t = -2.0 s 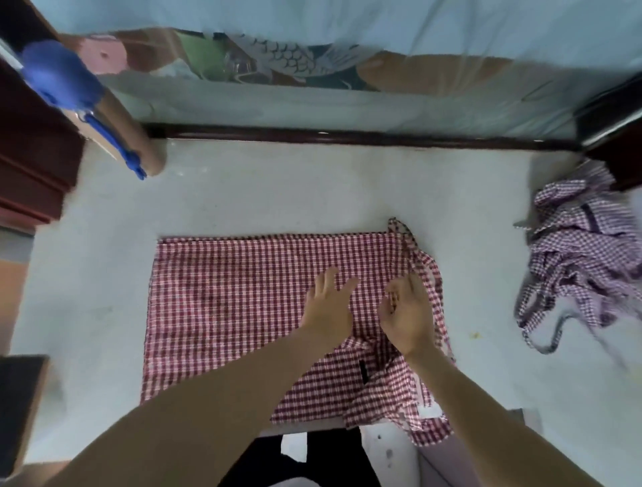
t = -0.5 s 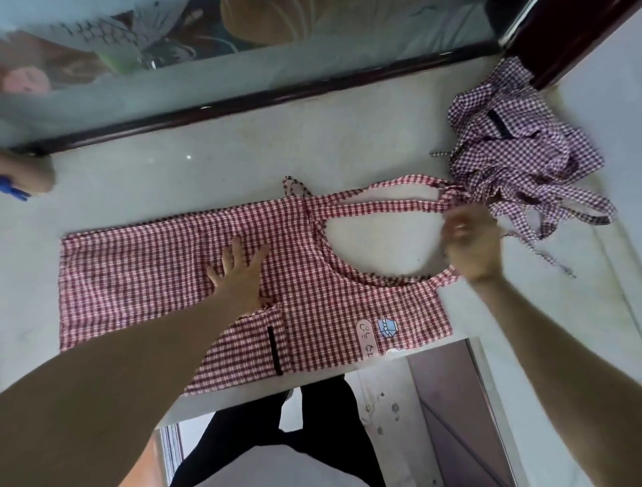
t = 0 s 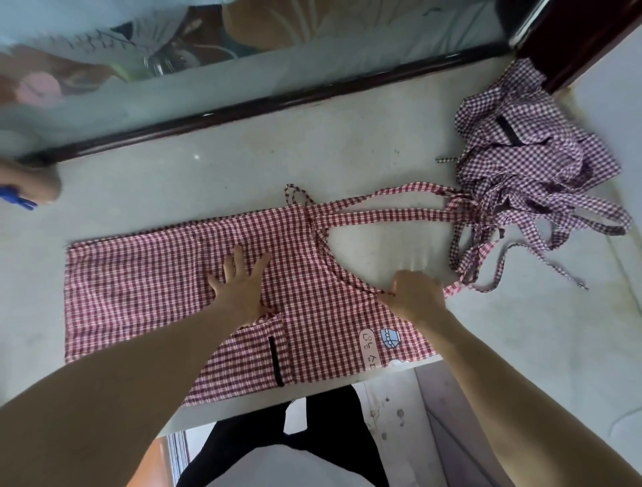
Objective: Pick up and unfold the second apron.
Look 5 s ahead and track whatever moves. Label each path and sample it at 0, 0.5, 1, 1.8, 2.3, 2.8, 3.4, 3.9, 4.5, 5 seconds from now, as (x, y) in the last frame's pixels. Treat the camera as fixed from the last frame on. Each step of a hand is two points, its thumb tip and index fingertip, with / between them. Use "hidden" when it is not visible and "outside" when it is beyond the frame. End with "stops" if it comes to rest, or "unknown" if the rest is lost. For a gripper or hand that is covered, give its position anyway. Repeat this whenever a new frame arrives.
red and white checked apron: (263, 304) (257, 305) (253, 294) (259, 299) (238, 309) (213, 321) (221, 321) stops
left hand: (272, 311)/(266, 251) (274, 264)/(263, 212) (271, 269)/(259, 216) (274, 267)/(261, 216) (250, 281)/(237, 228) (254, 263)/(249, 221) (276, 267)/(263, 226) (274, 265)/(258, 226) (272, 267)/(258, 227) (270, 269)/(260, 227)
right hand: (382, 289)/(396, 290) (317, 211)/(318, 187) (272, 197)/(277, 202) (290, 219)/(306, 208) (330, 223)/(346, 217) (360, 219)/(359, 207) (305, 230)/(304, 225) (345, 226)/(331, 224) (446, 218)/(441, 213) (439, 236)/(459, 223)

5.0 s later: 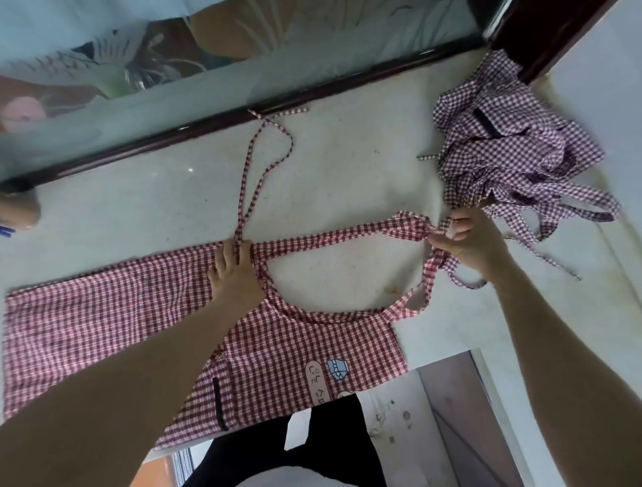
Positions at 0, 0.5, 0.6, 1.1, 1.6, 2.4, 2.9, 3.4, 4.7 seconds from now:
red and white checked apron: (206, 336) (212, 337) (214, 336) (218, 336) (226, 334) (228, 329) (235, 321) (240, 322) (220, 327)
left hand: (256, 281)/(243, 239) (378, 328)/(373, 297) (396, 325)/(385, 296) (406, 287)/(406, 297) (422, 304)/(412, 293) (395, 244)/(386, 210) (401, 221)/(402, 207) (403, 195)/(379, 226) (287, 215)/(280, 204)
right hand: (424, 237)/(444, 222) (399, 300)/(409, 305) (405, 311)/(399, 307) (411, 294)/(416, 294) (446, 244)/(424, 251) (432, 225)/(424, 227) (422, 201)/(416, 216) (423, 202)/(422, 220) (401, 210)/(430, 190)

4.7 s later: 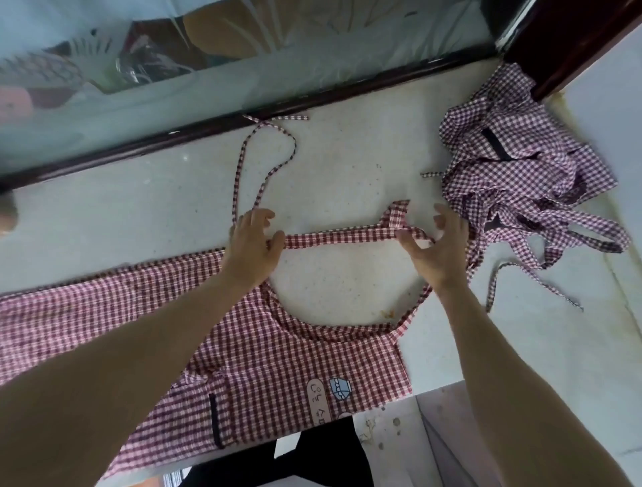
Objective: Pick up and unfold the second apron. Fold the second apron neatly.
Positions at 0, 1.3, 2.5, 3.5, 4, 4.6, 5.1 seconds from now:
red and white checked apron: (206, 351) (173, 369) (138, 392) (132, 306) (122, 309) (103, 310) (91, 339)
left hand: (280, 233)/(273, 220) (154, 399)/(145, 402) (105, 421)/(102, 416) (66, 296)/(66, 301) (57, 304)/(32, 288) (165, 324)/(123, 277) (149, 333)/(135, 278)
right hand: (400, 232)/(432, 211) (229, 443)/(216, 406) (194, 396)/(218, 395) (197, 253)/(214, 260) (197, 260)/(229, 250) (191, 257)/(212, 249) (224, 299)/(226, 286)

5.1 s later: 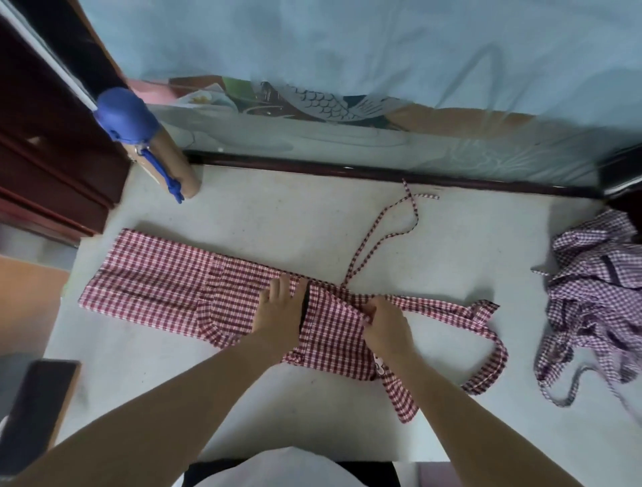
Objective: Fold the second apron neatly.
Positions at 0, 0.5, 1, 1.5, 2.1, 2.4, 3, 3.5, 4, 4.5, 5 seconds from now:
red and white checked apron: (286, 316) (317, 322) (339, 322) (339, 328) (355, 340) (391, 357) (368, 338) (368, 338) (368, 338) (344, 332) (361, 346)
left hand: (293, 324)/(299, 274) (329, 338)/(307, 278) (328, 341)/(312, 276) (355, 327)/(330, 286) (352, 330)/(331, 288) (357, 334)/(347, 292) (403, 358)/(391, 319) (384, 350)/(379, 326) (300, 365)/(293, 326) (302, 351)/(293, 317) (243, 328)/(255, 302)
right hand: (365, 317)/(366, 307) (445, 342)/(434, 339) (457, 326)/(464, 340) (454, 411)/(447, 383) (505, 364)/(519, 398) (529, 363)/(531, 356) (416, 356)/(433, 317) (467, 357)/(480, 319) (390, 369)/(387, 344) (369, 349)/(381, 330) (386, 371)/(393, 343)

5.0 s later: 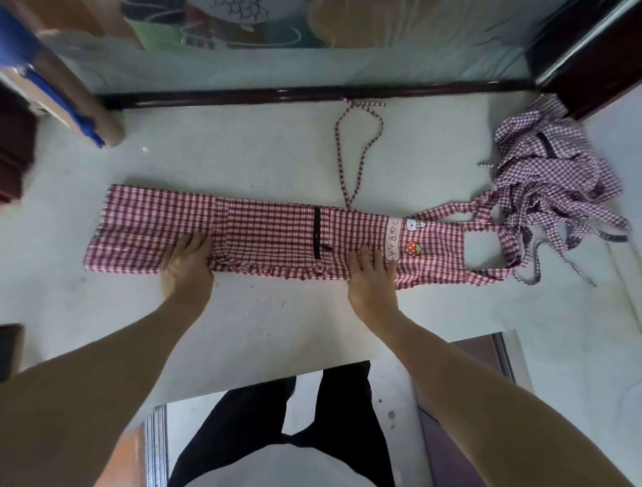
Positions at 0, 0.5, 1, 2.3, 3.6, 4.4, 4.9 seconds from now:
red and white checked apron: (311, 241) (334, 317) outside (283, 284) (335, 268) (329, 271) (313, 272)
left hand: (199, 267)/(206, 239) (205, 326)/(223, 312) (252, 441)/(238, 455) (151, 258)/(129, 235) (352, 288)/(339, 235) stops
right hand: (352, 281)/(356, 254) (401, 354)/(389, 325) (430, 462)/(432, 463) (354, 239)/(365, 252) (499, 218)/(498, 212) (499, 227)/(494, 207) (370, 276)/(364, 243)

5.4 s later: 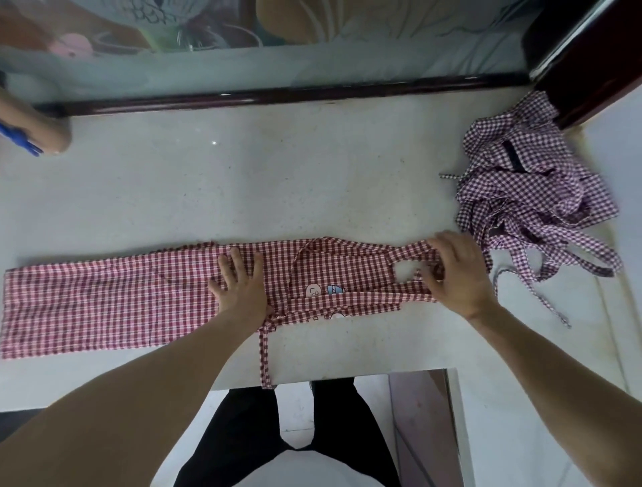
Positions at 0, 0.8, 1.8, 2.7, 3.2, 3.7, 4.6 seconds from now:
red and white checked apron: (226, 289) (248, 289) (235, 289) (239, 290) (225, 295) (227, 310) (233, 325)
left hand: (270, 305)/(254, 251) (260, 304)/(257, 250) (271, 307)/(260, 249) (138, 293)/(135, 253) (132, 278)/(124, 273) (95, 342)/(105, 331) (115, 382)/(93, 366)
right hand: (423, 263)/(433, 240) (499, 256)/(477, 230) (302, 296)/(305, 267) (232, 284)/(232, 242) (238, 287)/(255, 271) (268, 295)/(258, 294) (299, 335)/(283, 337)

